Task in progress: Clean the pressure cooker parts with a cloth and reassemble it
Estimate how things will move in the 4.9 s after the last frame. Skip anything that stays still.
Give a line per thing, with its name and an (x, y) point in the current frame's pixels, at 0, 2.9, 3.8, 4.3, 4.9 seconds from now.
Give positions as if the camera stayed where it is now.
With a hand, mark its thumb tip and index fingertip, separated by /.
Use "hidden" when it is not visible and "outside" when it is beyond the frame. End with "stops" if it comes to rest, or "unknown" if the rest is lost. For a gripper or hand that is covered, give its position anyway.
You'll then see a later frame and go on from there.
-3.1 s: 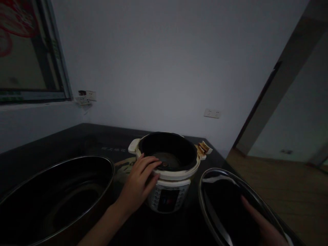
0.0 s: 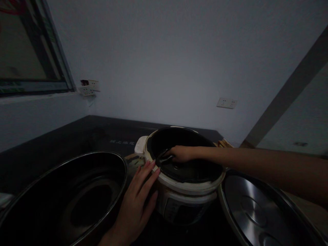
black and white cloth: (165, 157) (194, 146) (172, 150) (156, 154) (173, 171)
right hand: (172, 161)/(162, 160) (195, 157)/(189, 156) (183, 179)/(190, 190) (145, 133)/(137, 150) (162, 171)/(164, 180)

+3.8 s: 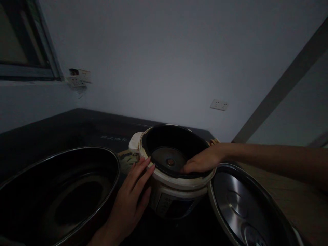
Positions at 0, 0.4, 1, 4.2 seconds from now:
black and white cloth: (166, 148) (151, 151) (168, 168) (183, 141)
right hand: (177, 175)/(183, 186) (141, 129)/(132, 147) (157, 168)/(158, 176) (190, 147)/(188, 153)

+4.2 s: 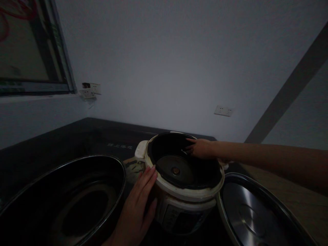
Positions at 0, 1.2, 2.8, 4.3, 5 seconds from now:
black and white cloth: (188, 148) (191, 144) (207, 171) (155, 161) (197, 180)
right hand: (195, 155)/(193, 161) (199, 154)/(197, 157) (213, 172)/(206, 175) (151, 163)/(155, 176) (203, 189)/(199, 195)

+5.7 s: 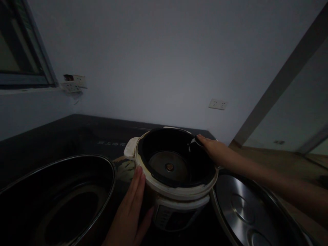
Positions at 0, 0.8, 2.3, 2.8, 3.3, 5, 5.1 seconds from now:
black and white cloth: (196, 143) (151, 130) (163, 157) (164, 174) (179, 171) (168, 173) (174, 173)
right hand: (206, 147)/(196, 137) (156, 129)/(153, 130) (163, 173)/(158, 154) (168, 190)/(159, 186) (190, 183)/(184, 186) (182, 196)/(168, 199) (189, 193)/(178, 197)

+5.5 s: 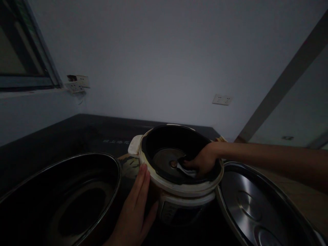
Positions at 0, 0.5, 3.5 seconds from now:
black and white cloth: (186, 167) (175, 159) hidden
right hand: (199, 186)/(183, 169) (177, 178)/(168, 157) unknown

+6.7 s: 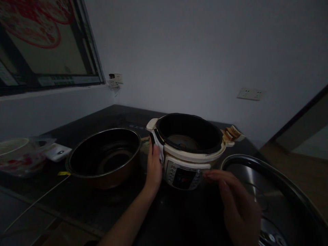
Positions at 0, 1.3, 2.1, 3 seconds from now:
black and white cloth: (156, 145) (207, 169) (202, 169) (160, 178)
left hand: (154, 144)/(156, 135) (206, 185)/(210, 178) (201, 178)/(215, 179) (149, 176)/(163, 187)
right hand: (221, 181)/(209, 179) (223, 156)/(212, 147) (218, 158)/(208, 150) (216, 159)/(209, 149)

